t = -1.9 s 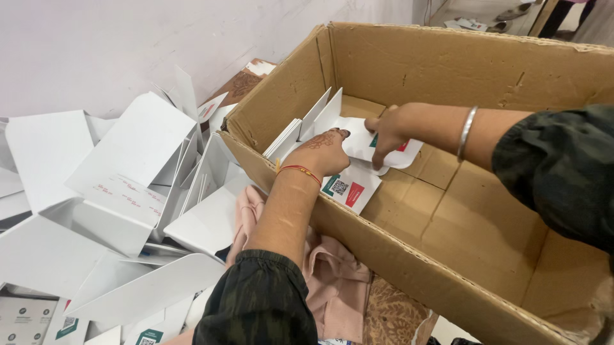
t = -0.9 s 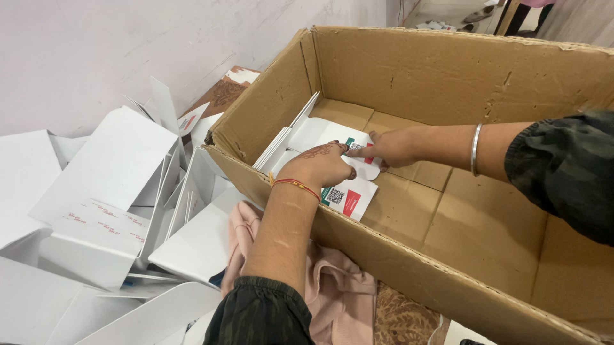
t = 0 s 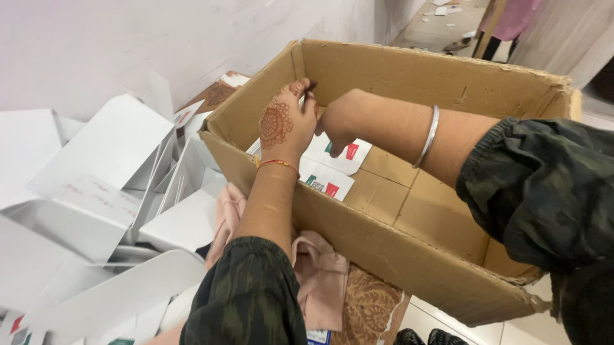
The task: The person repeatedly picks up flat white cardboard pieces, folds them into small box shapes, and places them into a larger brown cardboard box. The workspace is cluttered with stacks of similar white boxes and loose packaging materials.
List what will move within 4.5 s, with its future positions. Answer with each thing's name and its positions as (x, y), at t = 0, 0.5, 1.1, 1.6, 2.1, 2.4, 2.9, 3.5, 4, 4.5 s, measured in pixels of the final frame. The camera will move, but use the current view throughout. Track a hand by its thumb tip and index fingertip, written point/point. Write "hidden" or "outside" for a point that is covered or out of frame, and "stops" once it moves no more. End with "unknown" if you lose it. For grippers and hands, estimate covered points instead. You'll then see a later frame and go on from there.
pink cloth: (315, 273) (315, 273) (315, 273) (315, 273) (315, 273) (279, 259) (265, 255) (257, 261) (279, 241) (273, 249)
left hand: (311, 94)/(311, 83) (119, 168)/(38, 136) outside outside outside outside outside outside outside outside
right hand: (336, 158)/(316, 134) (160, 212)/(137, 157) outside outside outside outside outside outside outside outside

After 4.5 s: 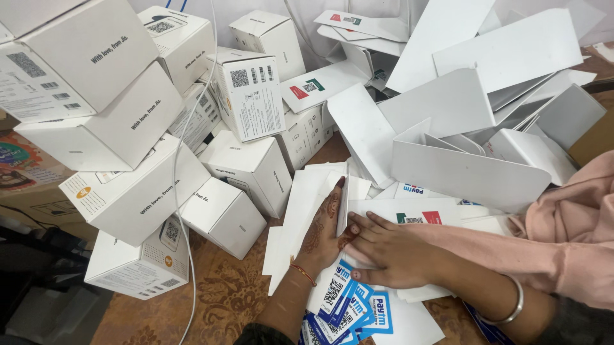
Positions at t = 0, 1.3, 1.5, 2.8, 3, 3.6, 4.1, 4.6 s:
white folded QR code stand: (384, 213) (382, 219) (378, 213) (374, 216) (381, 222) (372, 222) (373, 218) (382, 223)
pink cloth: (561, 240) (547, 252) (547, 239) (576, 235) (581, 236) (582, 238) (593, 247) (600, 253)
left hand: (364, 225)/(340, 179) (355, 217)/(341, 180) (352, 216)/(337, 179) (353, 221)/(335, 183) (352, 222)/(334, 183) (360, 220)/(336, 182) stops
right hand: (353, 272)/(348, 234) (358, 275)/(335, 257) (355, 253)/(341, 241) (365, 228)/(356, 201) (399, 225)/(392, 193) (366, 263)/(373, 197) (355, 291)/(345, 228) (387, 283)/(366, 241)

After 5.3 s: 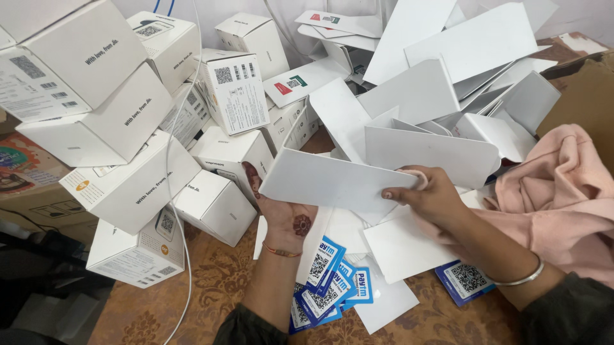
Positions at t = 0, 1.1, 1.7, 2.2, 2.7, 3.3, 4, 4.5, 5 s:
white folded QR code stand: (331, 182) (374, 152) (318, 146) (377, 133) (372, 156) (348, 154) (355, 168) (317, 143) (345, 180)
pink cloth: (547, 206) (546, 199) (542, 206) (542, 202) (554, 200) (554, 205) (551, 198) (552, 201) (567, 231)
left hand: (242, 164)/(279, 142) (343, 152)/(371, 126) (248, 147)/(280, 98) (321, 162)/(366, 113) (319, 181)/(348, 143) (381, 193)/(372, 194) (390, 190)/(396, 165) (347, 175)/(345, 182) (307, 142)/(320, 140)
right hand: (386, 191)/(384, 180) (378, 177)/(364, 118) (363, 197)/(367, 136) (378, 238)/(359, 165) (435, 158)/(437, 90) (438, 117)/(438, 99) (388, 170)/(361, 126) (396, 207)/(390, 188) (383, 210)/(374, 202)

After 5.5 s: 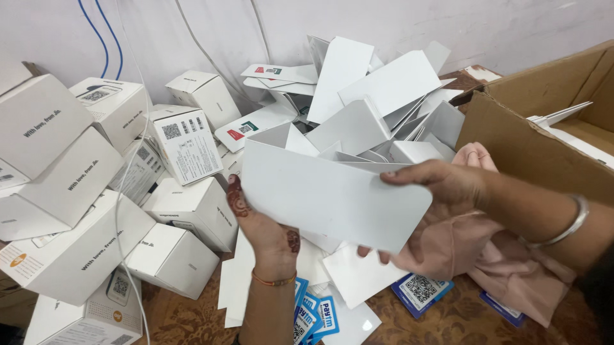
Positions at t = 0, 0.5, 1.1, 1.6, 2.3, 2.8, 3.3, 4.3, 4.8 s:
white folded QR code stand: (328, 195) (559, 102) outside (591, 148) outside hidden hidden hidden hidden
white folded QR code stand: (299, 142) (299, 142) (299, 142) (299, 142) (299, 142) (299, 142) (299, 142) (291, 155) (283, 104)
pink cloth: (485, 235) (485, 235) (485, 235) (485, 235) (485, 235) (485, 235) (485, 235) (464, 200) (474, 205)
left hand: (232, 185)/(250, 167) (424, 103)/(452, 131) (604, 134)/(591, 134) (587, 148)/(576, 154) outside/(609, 94) (370, 168)/(369, 160) (299, 233)/(271, 212) (294, 182)/(275, 176) (262, 124)/(249, 113)
right hand: (381, 176)/(352, 225) (586, 104)/(576, 131) outside (603, 195)/(606, 156) (595, 143)/(592, 118) (384, 197)/(398, 176) (317, 223)/(309, 203) (321, 222)/(303, 212) (354, 155)/(350, 146)

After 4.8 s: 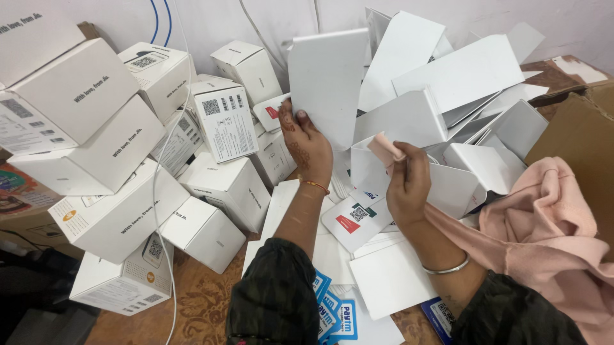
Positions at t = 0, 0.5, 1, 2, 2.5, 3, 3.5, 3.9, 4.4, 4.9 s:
white folded QR code stand: (326, 91) (302, 198) (326, 206) (319, 214) (304, 169) (316, 162) (338, 176) (332, 169) (334, 168) (335, 165)
pink cloth: (537, 235) (534, 239) (514, 247) (520, 233) (518, 230) (530, 232) (526, 233) (521, 217) (531, 214) (529, 225)
left hand: (300, 111)/(288, 97) (265, 189)/(321, 190) (293, 216)/(325, 202) (295, 212)/(317, 199) (304, 211)/(298, 178) (319, 201)/(318, 185) (332, 211)/(320, 174) (340, 199)/(311, 172) stops
right hand: (399, 157)/(396, 146) (370, 171)/(376, 154) (298, 272)/(282, 239) (351, 203)/(342, 185) (347, 210)/(336, 195) (334, 211)/(336, 186) (330, 235)/(329, 228) (335, 214)/(330, 195) (342, 231)/(342, 224) (330, 235)/(330, 220)

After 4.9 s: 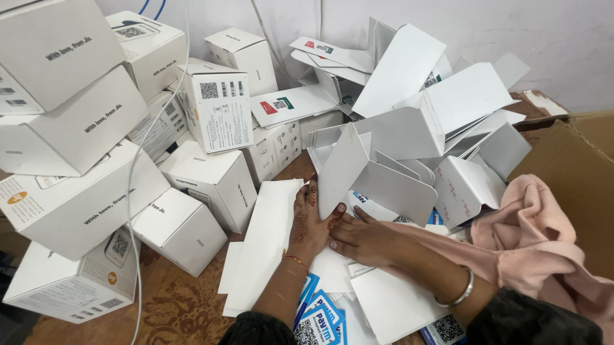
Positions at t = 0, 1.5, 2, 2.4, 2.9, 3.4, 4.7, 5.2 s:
white folded QR code stand: (342, 171) (331, 175) (292, 137) (408, 184) outside outside outside outside
pink cloth: (528, 244) (520, 249) (535, 255) (546, 268) stops
left hand: (344, 205)/(311, 177) (339, 208)/(310, 183) (319, 183)/(271, 151) (397, 178)/(386, 162) outside outside outside outside
right hand: (333, 243)/(329, 228) (330, 226)/(326, 207) (366, 237)/(355, 211) (485, 155)/(424, 194) outside outside outside outside

